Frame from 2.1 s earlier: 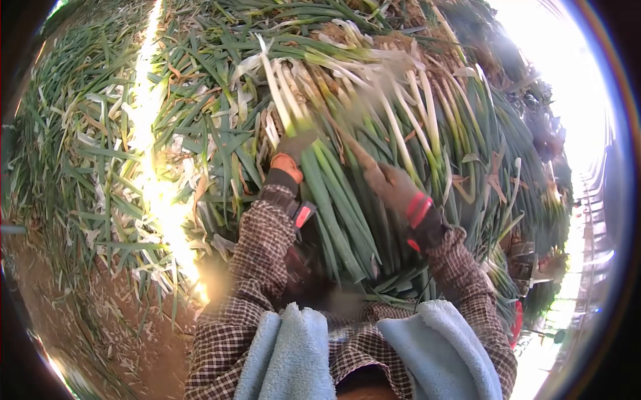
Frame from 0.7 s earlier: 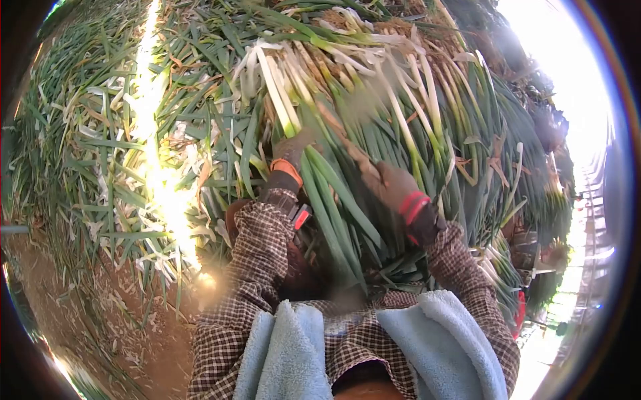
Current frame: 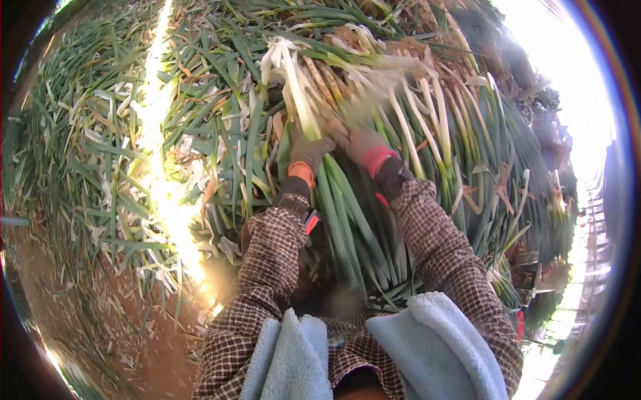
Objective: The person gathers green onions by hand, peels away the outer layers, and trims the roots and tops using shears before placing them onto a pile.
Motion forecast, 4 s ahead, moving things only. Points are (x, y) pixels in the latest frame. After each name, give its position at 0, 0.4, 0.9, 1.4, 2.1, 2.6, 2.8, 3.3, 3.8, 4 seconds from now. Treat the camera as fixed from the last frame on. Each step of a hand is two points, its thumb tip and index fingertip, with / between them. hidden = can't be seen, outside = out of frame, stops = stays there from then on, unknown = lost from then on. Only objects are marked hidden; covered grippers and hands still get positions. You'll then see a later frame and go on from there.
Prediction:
bunch of peeled green onions: (320, 155) (338, 156) (309, 170) (303, 178) (298, 192) (297, 181) (301, 177) (308, 170) (296, 176) (307, 184)
wooden-handled knife: (335, 128) (360, 130) (355, 181) (306, 114) (349, 204) (309, 141) (298, 120) (320, 119) (366, 199) (355, 183)
left hand: (326, 139)/(323, 136) (349, 150)/(330, 150) (309, 146)/(314, 146) (306, 156)/(310, 157) (298, 167)/(299, 162) (302, 164)/(301, 164) (304, 163)/(304, 163) (311, 154)/(315, 160) (299, 158)/(305, 158) (313, 165)/(318, 165)
right hand: (334, 133)/(351, 136) (363, 146)/(375, 149) (373, 220)/(380, 215) (309, 128)/(328, 130) (369, 232)/(384, 224) (321, 162)/(340, 160) (308, 138)/(327, 139) (327, 138)/(336, 138) (382, 233)/(397, 228) (370, 211)/(387, 206)

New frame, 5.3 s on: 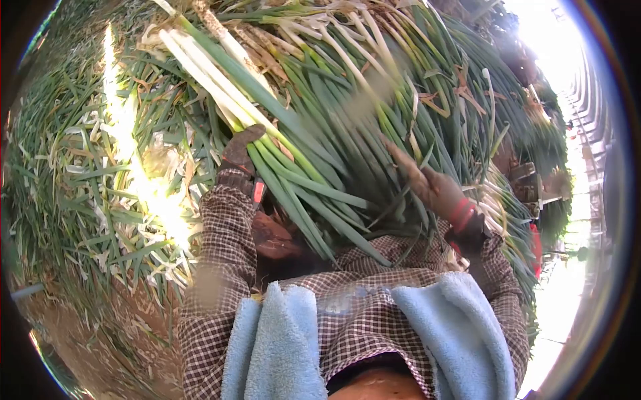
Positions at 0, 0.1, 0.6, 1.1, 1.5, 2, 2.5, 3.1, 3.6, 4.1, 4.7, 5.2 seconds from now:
bunch of peeled green onions: (262, 142) (266, 142) (280, 132) (283, 130) (288, 130) (271, 133) (277, 132) (271, 138) (271, 137) (275, 136) (271, 131) (271, 132)
wooden-handled knife: (394, 152) (370, 161) (333, 144) (310, 97) (324, 124) (324, 129) (330, 124) (314, 124) (305, 116) (309, 118) (274, 86) (252, 58)
left hand: (258, 129)/(269, 124) (261, 129)/(270, 126) (277, 117)/(281, 115) (276, 117)/(283, 113) (286, 117)/(293, 115) (263, 121)/(269, 118) (272, 121)/(275, 119) (268, 124)/(272, 121) (267, 123)/(271, 121) (272, 125)/(276, 122) (272, 118)/(274, 120) (272, 120)/(275, 122)
right hand: (414, 181)/(417, 174) (400, 189)/(402, 181) (354, 175)/(366, 166) (320, 118)/(335, 115) (341, 151)/(352, 145) (348, 162)/(356, 155) (352, 152)/(358, 145) (333, 142)/(344, 135) (325, 133)/(336, 130) (333, 135)/(343, 129) (292, 103)/(306, 98) (255, 64)/(275, 68)

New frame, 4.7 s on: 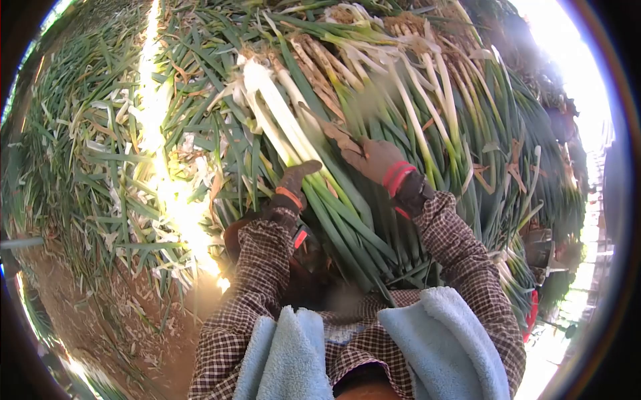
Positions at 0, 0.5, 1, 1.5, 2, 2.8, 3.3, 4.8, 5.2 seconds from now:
bunch of peeled green onions: (314, 175) (314, 174) (315, 176) (317, 173) (316, 170) (284, 169) (286, 169) (344, 178) (339, 173)
wooden-handled knife: (329, 128) (308, 84) (334, 117) (467, 157) hidden hidden hidden hidden hidden
single green onion: (307, 122) (307, 122) (307, 122) (307, 122) (307, 122) (307, 122) (322, 133) hidden hidden
left hand: (318, 162)/(320, 161) (318, 162)/(320, 162) (319, 161)/(321, 161) (318, 161)/(320, 157) (318, 159)/(322, 154) (284, 152)/(286, 150) (286, 152)/(287, 150) (347, 177)/(358, 153) (339, 168)/(348, 159)
right hand: (345, 155)/(359, 148) (311, 94)/(331, 100) (350, 140)/(365, 137) (464, 166)/(476, 167) (440, 145)/(460, 132) (336, 83)/(346, 72) (308, 133)/(320, 128) (345, 111)/(347, 120) (353, 57)/(348, 53)

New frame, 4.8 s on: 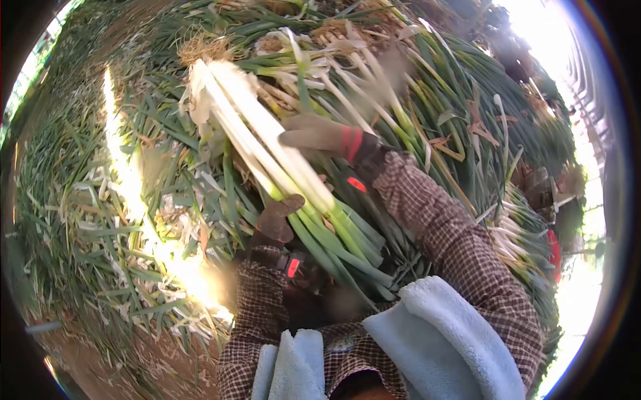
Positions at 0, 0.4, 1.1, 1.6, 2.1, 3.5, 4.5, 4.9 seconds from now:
bunch of peeled green onions: (301, 200) (297, 197) (292, 198) (294, 197) (274, 206) (442, 297) (427, 299) (451, 288)
small bunch of green onions: (401, 130) (401, 130) (416, 128) (359, 137) (421, 102) hidden hidden hidden
white onion skin: hidden hidden hidden hidden hidden (249, 262) (227, 177) (81, 138)
left hand: (300, 199)/(308, 172) (293, 192)/(302, 180) (292, 189)/(296, 180) (296, 183)/(298, 177) (269, 194)/(272, 184) (505, 338)/(504, 295) (285, 148)/(266, 140) (128, 172)/(143, 156)
right hand: (281, 138)/(288, 145) (278, 83)/(273, 81) (400, 117)/(402, 100) (345, 140)/(355, 126) (404, 98)/(403, 88) (410, 319)/(380, 299) (455, 312)/(424, 303) (461, 304)/(428, 296)

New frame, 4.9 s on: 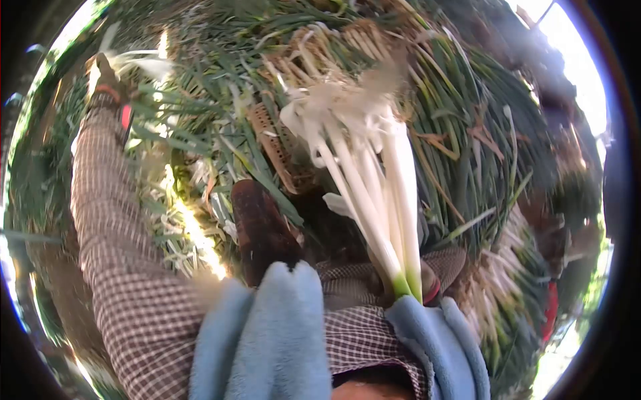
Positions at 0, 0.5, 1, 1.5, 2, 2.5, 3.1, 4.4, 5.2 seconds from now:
bunch of peeled green onions: (399, 265) (376, 277) (396, 281) (389, 284) (376, 290) (385, 284) (381, 288) (394, 288) (377, 288)
left hand: (165, 92)/(178, 88) (330, 132)/(325, 111) (327, 158)/(312, 110) (259, 61)/(252, 46) (365, 203)/(376, 197) (354, 206)/(363, 178) (335, 166)/(327, 157) (388, 207)/(391, 186) (370, 140)/(373, 139)
right hand: (405, 285)/(375, 267) (398, 283)/(369, 259) (414, 293)/(384, 264) (412, 292)/(379, 264) (398, 294)/(368, 274) (412, 289)/(377, 262) (406, 297)/(375, 269) (423, 300)/(381, 261) (393, 305)/(368, 272)

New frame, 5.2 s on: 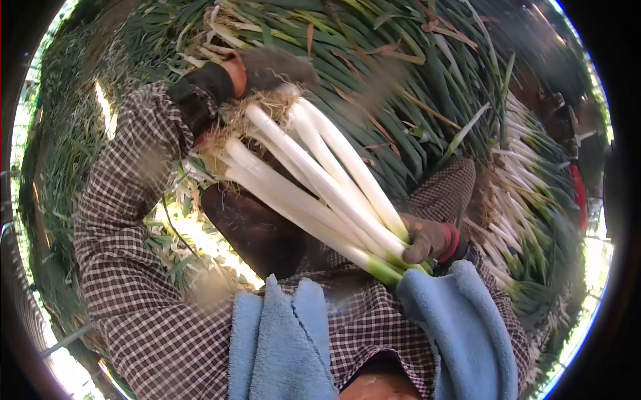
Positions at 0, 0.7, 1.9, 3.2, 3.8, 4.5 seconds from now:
bunch of peeled green onions: (379, 248) (378, 285) (382, 280) (372, 276) (372, 272) (378, 276)
withered onion leaf: hidden hidden (399, 293) hidden hidden (442, 243)
left hand: (301, 84)/(307, 81) (355, 302)/(361, 278) (344, 299)/(339, 278) (356, 303)/(352, 292) (352, 303)/(351, 291) (337, 297)/(339, 283)
right hand: (402, 262)/(363, 232) (382, 314)/(373, 276) (452, 283)/(457, 270) (413, 282)/(415, 282) (423, 287)/(420, 284) (439, 283)/(458, 273)

